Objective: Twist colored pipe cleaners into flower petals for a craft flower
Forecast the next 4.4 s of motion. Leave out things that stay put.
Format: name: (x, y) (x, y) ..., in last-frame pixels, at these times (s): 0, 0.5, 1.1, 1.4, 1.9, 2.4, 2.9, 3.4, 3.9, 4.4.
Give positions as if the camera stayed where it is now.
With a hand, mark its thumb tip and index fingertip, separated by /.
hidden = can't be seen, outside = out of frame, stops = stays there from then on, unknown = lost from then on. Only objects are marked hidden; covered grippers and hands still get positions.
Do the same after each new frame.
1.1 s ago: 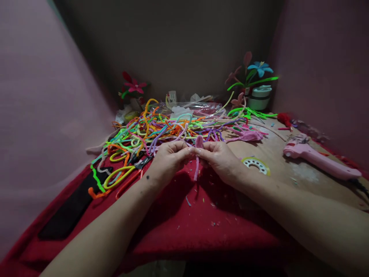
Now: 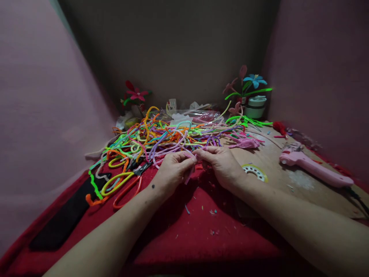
pink pipe cleaner petal: (195, 158) (197, 154) (199, 153) (202, 152) (207, 149) (207, 149) (208, 149) (208, 149) (205, 149) (203, 149)
left hand: (201, 158)/(196, 168) (199, 157)/(194, 163) (199, 161)/(198, 167) (201, 163)/(197, 169) (201, 166)/(196, 169) (203, 164)/(196, 171) (203, 166)/(199, 172) (205, 166)/(198, 174) (200, 161)/(197, 167) (202, 160)/(201, 164)
right hand: (196, 151)/(196, 159) (194, 152)/(194, 158) (195, 154)/(198, 158) (193, 153)/(198, 160) (197, 148)/(204, 156) (197, 147)/(205, 157) (199, 146)/(206, 156) (199, 148)/(206, 156) (199, 152)/(203, 157) (197, 154)/(200, 156)

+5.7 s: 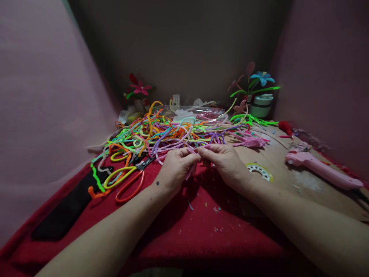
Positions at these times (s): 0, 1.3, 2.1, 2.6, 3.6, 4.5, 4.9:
pink pipe cleaner petal: (200, 152) (197, 149) (205, 144) (207, 142) (202, 146) (204, 147) (204, 144)
left hand: (202, 157)/(198, 164) (188, 148)/(194, 138) (200, 153)/(204, 159) (201, 149)/(202, 145) (197, 148)/(198, 152) (198, 158)/(197, 163) (192, 145)/(196, 153)
right hand: (197, 148)/(198, 159) (203, 147)/(199, 154) (201, 148)/(201, 148) (203, 146)/(206, 152) (198, 150)/(199, 152) (198, 153)/(200, 156) (201, 149)/(204, 154)

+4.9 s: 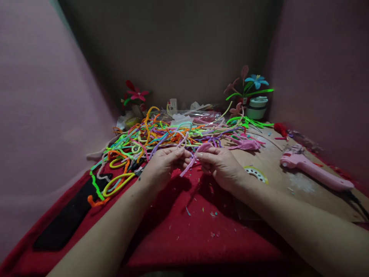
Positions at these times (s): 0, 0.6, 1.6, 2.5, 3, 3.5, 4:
pink pipe cleaner petal: (199, 151) (199, 153) (201, 151) (206, 150) (205, 151) (205, 152) (228, 135)
left hand: (188, 152)/(192, 159) (197, 166)/(194, 178) (194, 165)/(195, 168) (199, 161)/(198, 167) (198, 161)/(197, 169) (198, 160)/(198, 170) (220, 137)/(212, 146)
right hand: (196, 156)/(200, 160) (194, 160)/(195, 163) (196, 157)/(200, 161) (196, 155)/(199, 159) (196, 156)/(197, 160) (194, 156)/(197, 158) (184, 192)/(198, 198)

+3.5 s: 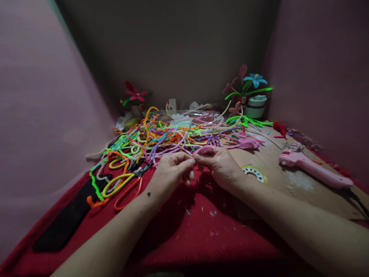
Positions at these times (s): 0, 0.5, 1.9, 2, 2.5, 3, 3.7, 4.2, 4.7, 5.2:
pink pipe cleaner petal: (204, 151) (226, 134) hidden hidden hidden hidden hidden hidden hidden hidden
long pink pipe cleaner: hidden (212, 161) (212, 161) (207, 161) (196, 154) (200, 159) (189, 156) (179, 164) (179, 166) (194, 151)
left hand: (197, 160)/(197, 169) (219, 136)/(211, 145) (186, 155)/(182, 156) (187, 159)/(184, 157) (183, 150)/(181, 155) (183, 166)/(189, 171) (163, 148)/(163, 153) (152, 124)/(151, 129) (161, 132)/(153, 136) (199, 150)/(201, 156)
right hand: (193, 156)/(196, 158) (183, 191)/(197, 197) (185, 201)/(200, 204) (185, 201)/(200, 204) (184, 167)/(189, 180) (216, 129)/(217, 131) (214, 133)/(204, 135) (200, 144)/(191, 149) (201, 143)/(192, 145) (191, 155)/(194, 163)

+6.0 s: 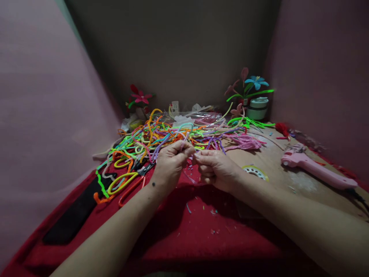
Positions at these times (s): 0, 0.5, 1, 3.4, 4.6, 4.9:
long pink pipe cleaner: (193, 154) (184, 155) (181, 158) (160, 122) (181, 132) (176, 138)
left hand: (196, 149)/(194, 155) (172, 137)/(170, 140) (168, 132)/(165, 137) (167, 131)/(176, 140) (188, 144)/(190, 150) (186, 145)/(188, 154)
right hand: (192, 156)/(198, 161) (191, 155)/(190, 161) (183, 174)/(187, 185) (194, 142)/(194, 150) (185, 152)/(187, 151) (182, 155)/(185, 158)

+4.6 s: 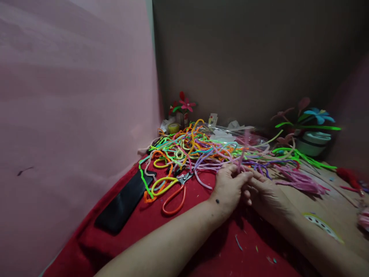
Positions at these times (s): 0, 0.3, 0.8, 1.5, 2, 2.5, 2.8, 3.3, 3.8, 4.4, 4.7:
long pink pipe cleaner: (243, 154) (233, 158) (242, 157) (234, 158) (238, 164) (240, 165) (233, 166) (234, 163) (234, 171) (237, 161) (233, 160)
left hand: (257, 171)/(251, 176) (248, 170)/(245, 178) (245, 174)/(242, 183) (241, 169)/(235, 179) (250, 179)/(241, 183) (248, 175)/(243, 176) (237, 160)/(233, 161) (245, 176)/(243, 175) (243, 172)/(235, 179) (243, 177)/(239, 180) (242, 171)/(236, 176)
right hand: (245, 176)/(241, 173) (240, 178)/(238, 181) (236, 181)/(234, 185) (232, 181)/(237, 186) (237, 185)/(241, 194) (242, 185)/(239, 189) (236, 189)/(241, 197) (240, 185)/(240, 193) (237, 193)/(240, 198) (238, 186)/(241, 194) (240, 186)/(237, 193)

